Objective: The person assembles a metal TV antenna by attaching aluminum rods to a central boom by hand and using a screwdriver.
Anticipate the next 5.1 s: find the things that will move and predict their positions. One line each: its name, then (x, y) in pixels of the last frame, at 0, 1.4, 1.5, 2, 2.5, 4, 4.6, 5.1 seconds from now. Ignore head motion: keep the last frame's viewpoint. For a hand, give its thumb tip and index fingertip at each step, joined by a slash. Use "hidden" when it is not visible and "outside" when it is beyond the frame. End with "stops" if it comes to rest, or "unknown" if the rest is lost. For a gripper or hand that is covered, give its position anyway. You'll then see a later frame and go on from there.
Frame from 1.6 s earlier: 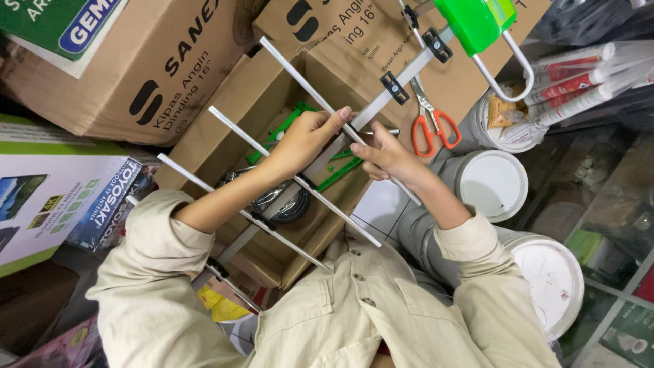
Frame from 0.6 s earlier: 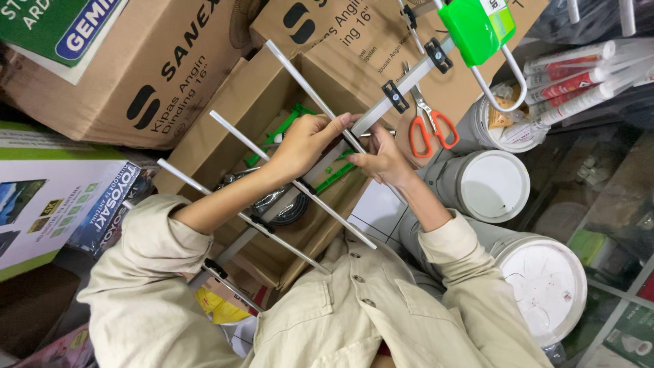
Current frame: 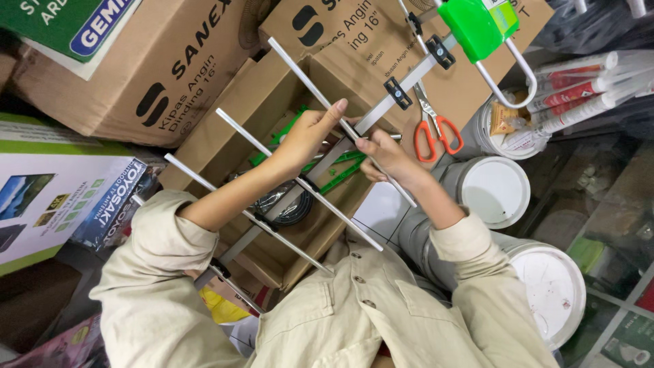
metal TV antenna with green housing: (383, 106) (384, 114) (377, 111) (376, 109) (380, 108) (377, 101) (373, 98) (370, 97)
aluminum rod: hidden (370, 138) (370, 138) (370, 138) (370, 138) (370, 138) (370, 138) (356, 138)
left hand: (340, 104)/(355, 128) (346, 120)/(355, 134) (353, 147)/(356, 131) (337, 162)/(328, 153) (340, 163)/(329, 150) (340, 155)/(324, 156) (337, 150)/(320, 154) (334, 150)/(320, 153)
right hand: (359, 139)/(350, 124) (366, 157)/(370, 132) (373, 165)/(371, 148) (377, 173)/(372, 183) (378, 173)/(380, 185) (385, 180)/(387, 178) (415, 156)/(385, 169) (368, 140)/(376, 135)

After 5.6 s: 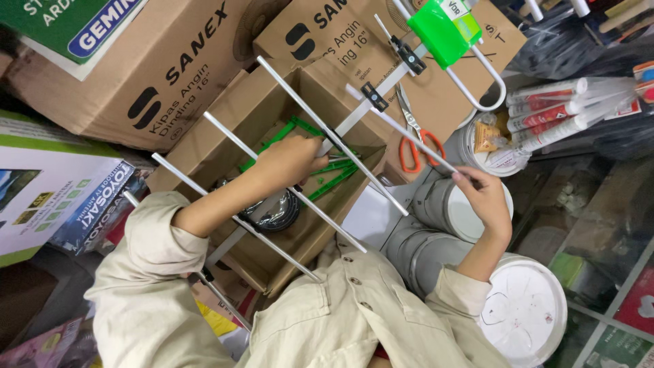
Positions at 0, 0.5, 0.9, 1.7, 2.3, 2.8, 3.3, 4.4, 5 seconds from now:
metal TV antenna with green housing: (361, 110) (359, 104) (349, 111) (352, 115) (354, 129) (351, 134) stops
aluminum rod: (333, 136) (330, 133) (316, 138) (317, 143) (313, 154) (315, 160) (309, 157) (310, 170) (311, 169)
aluminum rod: (403, 131) (435, 122) (407, 69) (353, 67) (370, 54) (393, 52) (381, 59) (357, 70) (359, 118)
left hand: (325, 161)/(316, 161) (322, 156)/(310, 159) (311, 164)/(298, 161) (313, 170)/(297, 158) (315, 181)/(292, 171) (311, 184)/(296, 170) (303, 182)/(291, 165) (348, 157)/(323, 144) (346, 155)/(325, 142)
right hand: (453, 178)/(452, 172) (470, 176)/(457, 177) (413, 151)/(407, 143) (395, 146)/(386, 134) (384, 138)/(372, 118) (381, 124)/(362, 110) (376, 124)/(360, 109) (391, 148)/(387, 130) (398, 187)/(394, 164)

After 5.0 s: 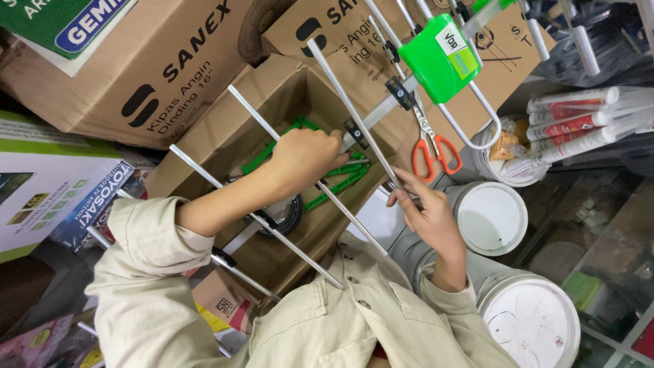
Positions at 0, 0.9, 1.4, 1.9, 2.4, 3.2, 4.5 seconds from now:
aluminum rod: (360, 123) (349, 118) (343, 100) (322, 89) (376, 98) (337, 104) (340, 108)
left hand: (347, 160)/(326, 146) (347, 160)/(329, 146) (347, 160)/(328, 147) (345, 159)/(326, 148) (347, 159)/(326, 147) (351, 163)/(329, 143) (355, 98)/(341, 120)
right hand: (398, 194)/(395, 170) (396, 184)/(390, 158) (378, 169)/(367, 146) (370, 141)/(362, 128) (385, 141)/(372, 136) (372, 140)/(359, 134) (370, 142)/(360, 120)

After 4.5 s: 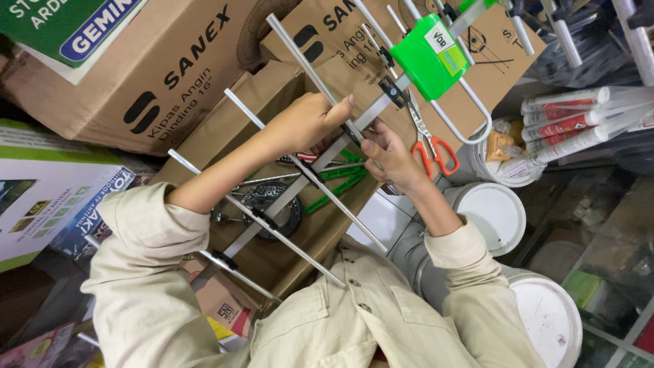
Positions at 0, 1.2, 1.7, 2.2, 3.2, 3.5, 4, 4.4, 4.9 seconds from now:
aluminum rod: (336, 108) (338, 113) (340, 114) (340, 113) (343, 115) (344, 116) (346, 117) (345, 121) (336, 120)
left hand: (351, 98)/(338, 121) (349, 102)/(334, 119) (347, 97)/(336, 120) (346, 96)/(341, 109) (342, 95)/(343, 109) (343, 96)/(342, 114) (341, 100)/(339, 125) (347, 90)/(341, 125) (337, 162)/(322, 147)
right hand: (367, 142)/(356, 121) (367, 140)/(354, 115) (368, 140)/(355, 127) (363, 152)/(356, 122) (357, 127)/(361, 134) (356, 127)/(356, 135) (357, 128)/(358, 136) (357, 133)/(352, 129) (371, 167)/(369, 149)

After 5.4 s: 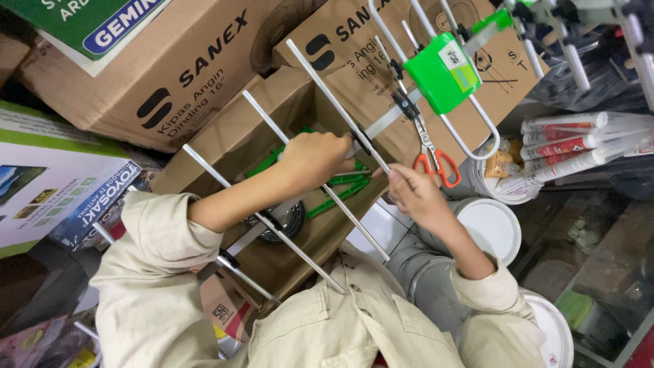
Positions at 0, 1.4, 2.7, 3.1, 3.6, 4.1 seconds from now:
metal TV antenna with green housing: (354, 148) (351, 144) (354, 143) (354, 141) (352, 135) (353, 143)
left hand: (350, 165)/(335, 152) (349, 164)/(333, 148) (351, 163)/(334, 150) (349, 160)/(334, 149) (347, 154)/(333, 143) (301, 175)/(275, 161)
right hand: (391, 175)/(382, 169) (397, 176)/(386, 173) (412, 191)/(401, 203) (411, 196)/(414, 184) (378, 230)/(393, 205) (368, 222)/(370, 208)

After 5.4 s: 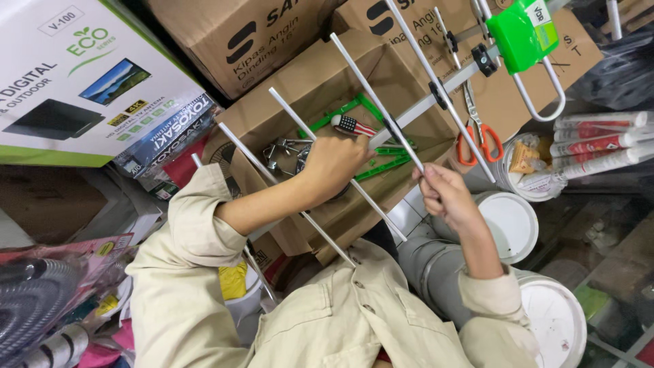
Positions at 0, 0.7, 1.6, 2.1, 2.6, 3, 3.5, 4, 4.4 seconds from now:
metal TV antenna with green housing: (424, 104) (428, 99) (422, 88) (422, 81) (445, 78) (489, 54) (497, 52) (510, 56) (505, 57)
aluminum rod: (386, 117) (394, 116) (435, 76) (436, 71) (461, 70) (505, 42) (516, 40) (537, 61) (544, 78)
aluminum rod: (440, 90) (446, 89) (492, 61) (494, 53) (518, 49) (568, 47) (587, 62) (603, 72) (607, 77)
left hand: (374, 157)/(353, 152) (369, 149)/(357, 139) (340, 136)/(326, 143) (349, 126)/(347, 122) (286, 194)/(295, 155) (337, 174)/(338, 145) (323, 162)/(341, 149) (353, 177)/(366, 180) (353, 168)/(364, 172)
right hand: (429, 169)/(415, 177) (375, 209)/(377, 197) (401, 164)/(402, 158) (412, 157)/(400, 164) (434, 152)/(424, 157) (487, 131)/(475, 136) (491, 131)/(477, 135) (505, 135)/(489, 137) (497, 132)/(507, 121)

